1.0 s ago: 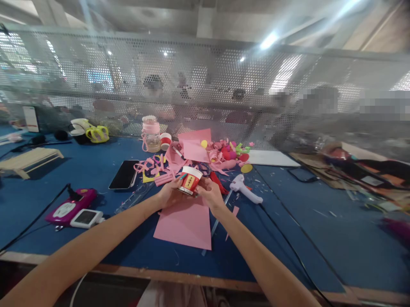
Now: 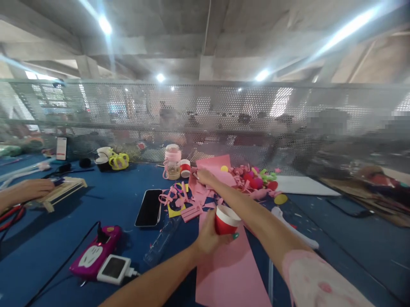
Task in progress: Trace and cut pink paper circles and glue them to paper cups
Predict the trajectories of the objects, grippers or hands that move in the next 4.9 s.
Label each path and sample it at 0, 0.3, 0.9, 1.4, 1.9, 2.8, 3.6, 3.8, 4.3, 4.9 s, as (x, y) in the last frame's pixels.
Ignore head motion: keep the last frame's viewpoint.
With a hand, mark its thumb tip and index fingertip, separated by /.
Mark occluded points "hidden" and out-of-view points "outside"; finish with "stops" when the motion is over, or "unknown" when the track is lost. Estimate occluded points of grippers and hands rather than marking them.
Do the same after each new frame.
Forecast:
red and white paper cup: (226, 222) (223, 219) (220, 217) (220, 216) (219, 218) (217, 212) (208, 213) stops
white marker pen: (195, 176) (197, 172) (263, 213) (266, 241) (325, 243) (251, 244) (253, 247) (250, 228) (237, 219) (241, 217)
left hand: (240, 237)/(227, 213) (237, 235)/(221, 207) (236, 237)/(222, 212) (245, 247)/(243, 252) (181, 224)/(178, 221) (224, 223)/(214, 191) (215, 224)/(210, 200) (214, 221)/(211, 201) (203, 198)/(212, 199) (216, 223)/(213, 198)
right hand: (194, 178)/(196, 175) (195, 176)/(196, 171) (269, 193)/(259, 198) (254, 227)/(242, 213) (313, 230)/(300, 227) (237, 263)/(237, 237) (239, 263)/(241, 242) (234, 238)/(241, 228) (225, 221)/(232, 220) (230, 213)/(237, 214)

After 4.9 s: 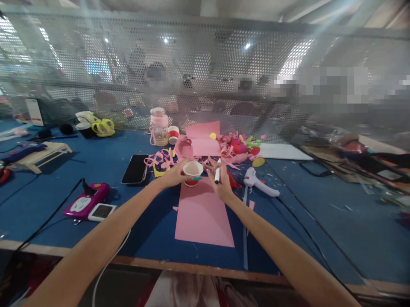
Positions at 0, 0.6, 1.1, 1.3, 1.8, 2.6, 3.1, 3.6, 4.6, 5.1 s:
red and white paper cup: (192, 173) (190, 173) (191, 168) (197, 173) (197, 177) (208, 187) stops
white marker pen: (218, 172) (219, 175) (215, 176) (215, 171) (206, 153) (237, 175) (232, 179) (231, 179) (232, 177) (234, 176)
pink paper sheet: (203, 211) (203, 211) (202, 211) (194, 199) (194, 172) (193, 177) stops
left hand: (196, 178)/(196, 159) (193, 176)/(193, 159) (195, 171)/(190, 154) (201, 179)/(195, 157) (200, 182)/(194, 163) (212, 194)/(209, 173) (210, 194)/(207, 169) (209, 191)/(209, 167) (214, 195)/(222, 170) (213, 194)/(222, 177)
right hand: (208, 170)/(215, 171) (212, 172)/(214, 173) (205, 185)/(211, 174) (207, 176)/(210, 172) (199, 157)/(202, 152) (226, 170)/(234, 172) (217, 181)/(227, 179) (219, 180)/(227, 178) (216, 182)/(229, 175) (218, 180)/(231, 172)

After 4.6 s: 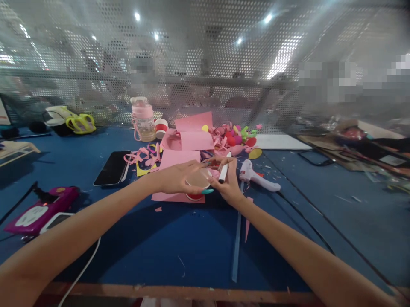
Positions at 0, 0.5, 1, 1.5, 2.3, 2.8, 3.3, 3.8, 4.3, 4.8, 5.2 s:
white marker pen: (225, 169) (226, 168) (238, 184) (253, 204) (228, 212) (222, 210) (228, 208) (227, 207) (225, 207) (215, 211) (213, 211)
left hand: (204, 192)/(212, 163) (202, 191)/(213, 171) (203, 191)/(212, 171) stops

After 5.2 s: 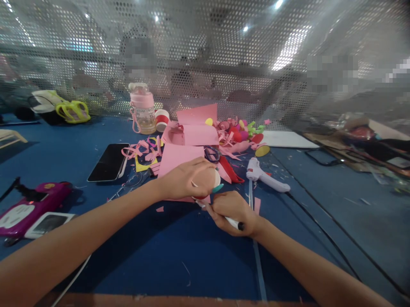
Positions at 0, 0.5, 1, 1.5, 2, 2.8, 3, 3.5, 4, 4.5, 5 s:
white marker pen: (221, 215) (224, 213) (230, 206) (230, 201) (229, 199) (231, 190) (230, 188) (230, 184) (230, 183) stops
right hand: (212, 210)/(222, 222) (216, 207)/(230, 220) (221, 199)/(239, 214) (221, 196)/(232, 211) (223, 201)/(227, 203) (226, 189)/(230, 194) (228, 181)/(227, 190) (232, 173)/(224, 185) (233, 167)/(227, 182) (234, 166)/(228, 180) (228, 168)/(223, 181)

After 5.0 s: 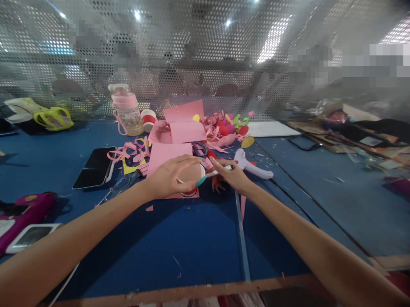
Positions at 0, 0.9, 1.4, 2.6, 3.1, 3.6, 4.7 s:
white marker pen: (217, 172) (220, 177) (223, 169) (200, 151) (197, 154) (201, 152) (219, 170)
right hand: (211, 161)/(210, 173) (210, 170)/(216, 182) (218, 159)/(218, 170) (189, 159)/(189, 155) (188, 159)/(191, 163) (188, 162)/(186, 159) (202, 169)/(209, 182)

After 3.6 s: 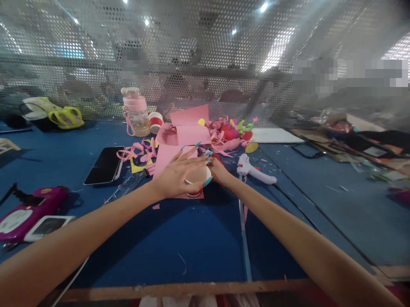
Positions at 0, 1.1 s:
white marker pen: (207, 155) (224, 173)
right hand: (194, 164)/(192, 161) (208, 172)/(214, 185)

